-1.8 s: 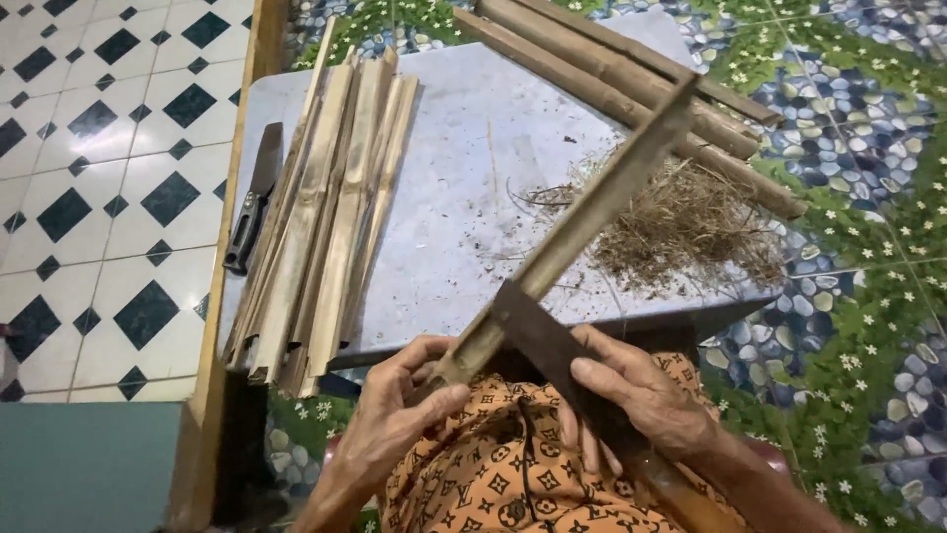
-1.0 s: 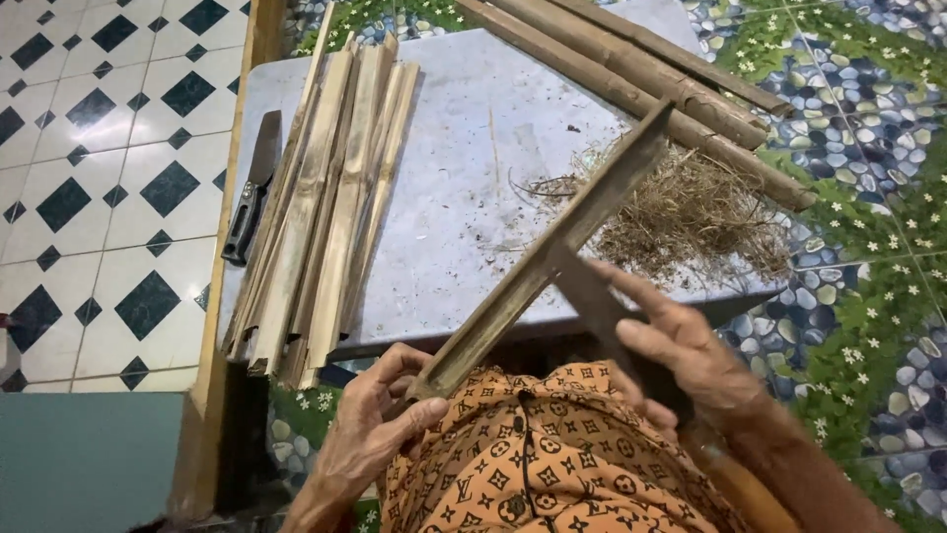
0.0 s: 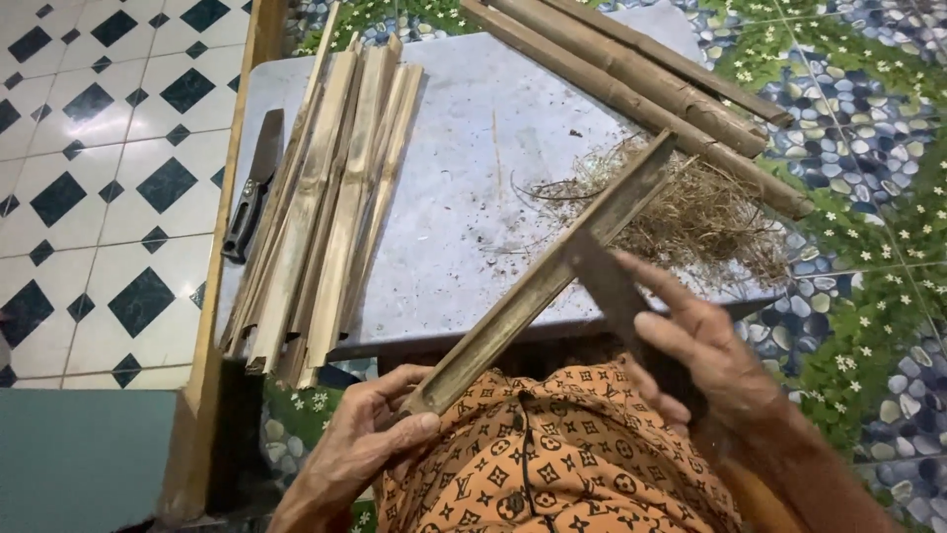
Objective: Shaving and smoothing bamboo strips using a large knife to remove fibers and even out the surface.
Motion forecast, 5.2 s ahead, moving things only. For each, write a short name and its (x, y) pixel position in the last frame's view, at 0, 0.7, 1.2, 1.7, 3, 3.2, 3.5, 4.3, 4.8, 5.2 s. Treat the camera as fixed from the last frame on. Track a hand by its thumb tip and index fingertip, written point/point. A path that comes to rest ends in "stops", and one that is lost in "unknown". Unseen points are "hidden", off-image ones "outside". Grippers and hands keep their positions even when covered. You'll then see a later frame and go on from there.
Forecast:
split bamboo strip: (525, 293) (522, 288) (529, 293) (527, 293) (553, 268) (508, 255) (520, 245) (572, 125) (567, 209) (573, 228)
large dark knife with wooden handle: (673, 379) (659, 372) (632, 414) (653, 369) (725, 280) (708, 264) (647, 314) (563, 380) (599, 378) (611, 367)
left hand: (439, 414)/(454, 379) (434, 412)/(453, 373) (449, 437)/(465, 362) (445, 429)/(458, 359) (463, 367)/(494, 319) (447, 337)/(480, 283) (461, 320)/(491, 266) (494, 246)/(516, 197) (447, 340)/(483, 305) (448, 354)/(481, 318)
right hand: (634, 335)/(605, 265) (626, 331)/(599, 263) (597, 367)/(568, 301) (625, 318)/(596, 255) (706, 244)/(704, 275) (707, 235)/(702, 280) (632, 269)/(628, 251) (536, 345)/(529, 337) (563, 332)/(546, 326) (570, 324)/(549, 310)

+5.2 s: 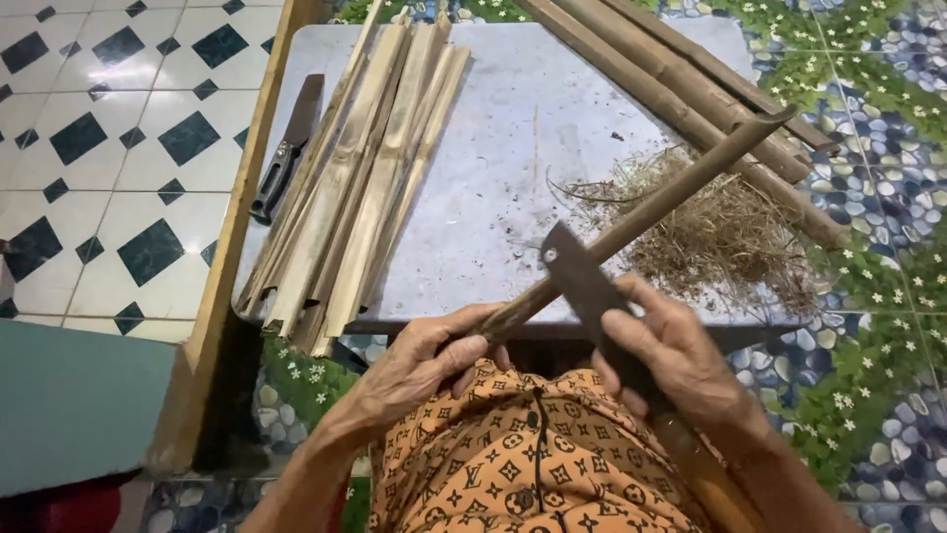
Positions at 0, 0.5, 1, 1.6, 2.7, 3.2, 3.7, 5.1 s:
split bamboo strip: (621, 234) (626, 236) (621, 244) (576, 288) (533, 303) (548, 293) (540, 279) (550, 271)
large dark knife with wooden handle: (641, 378) (643, 377) (644, 376) (694, 343) (754, 310) (672, 366) (678, 373) (631, 421)
left hand: (481, 344)/(513, 312) (487, 347)/(522, 313) (484, 350)/(521, 319) (452, 377)/(492, 352) (416, 399)/(450, 369) (432, 391)/(452, 345) (442, 378)/(474, 348) (457, 364)/(483, 327)
right hand: (604, 330)/(582, 313) (610, 328)/(588, 317) (616, 328)/(591, 314) (678, 281)/(654, 271) (740, 247)/(713, 223) (634, 310)/(609, 296) (643, 309)/(619, 292) (575, 360)/(552, 356)

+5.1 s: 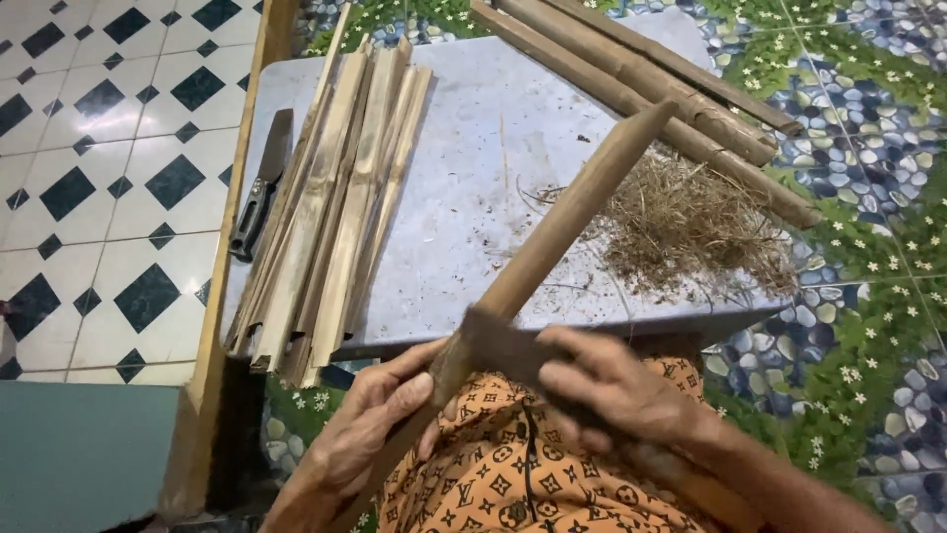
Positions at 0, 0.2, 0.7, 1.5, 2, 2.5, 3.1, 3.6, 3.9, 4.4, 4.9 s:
split bamboo strip: (518, 281) (526, 280) (514, 290) (514, 288) (508, 308) (551, 277) (548, 237) (562, 220) (563, 236) (562, 248) (574, 246)
large dark knife with wooden handle: (610, 422) (615, 413) (652, 338) (617, 389) (705, 294) (670, 321) (577, 404) (588, 387) (585, 397) (604, 379) (614, 365)
left hand: (431, 384)/(461, 342) (432, 379)/(465, 345) (423, 386)/(457, 348) (437, 390)/(462, 337) (409, 410)/(442, 359) (457, 409)/(449, 323) (445, 362)/(432, 313) (451, 374)/(441, 320) (454, 378)/(438, 323) (454, 386)/(442, 330) (454, 388)/(443, 330)
right hand: (549, 367)/(529, 365) (555, 362)/(536, 361) (606, 297)/(587, 286) (577, 339)/(557, 333) (681, 230)/(654, 213) (643, 260)/(613, 210) (534, 356)/(504, 303) (546, 340)/(522, 292) (538, 348)/(507, 313) (562, 330)/(539, 322) (573, 317)/(544, 305)

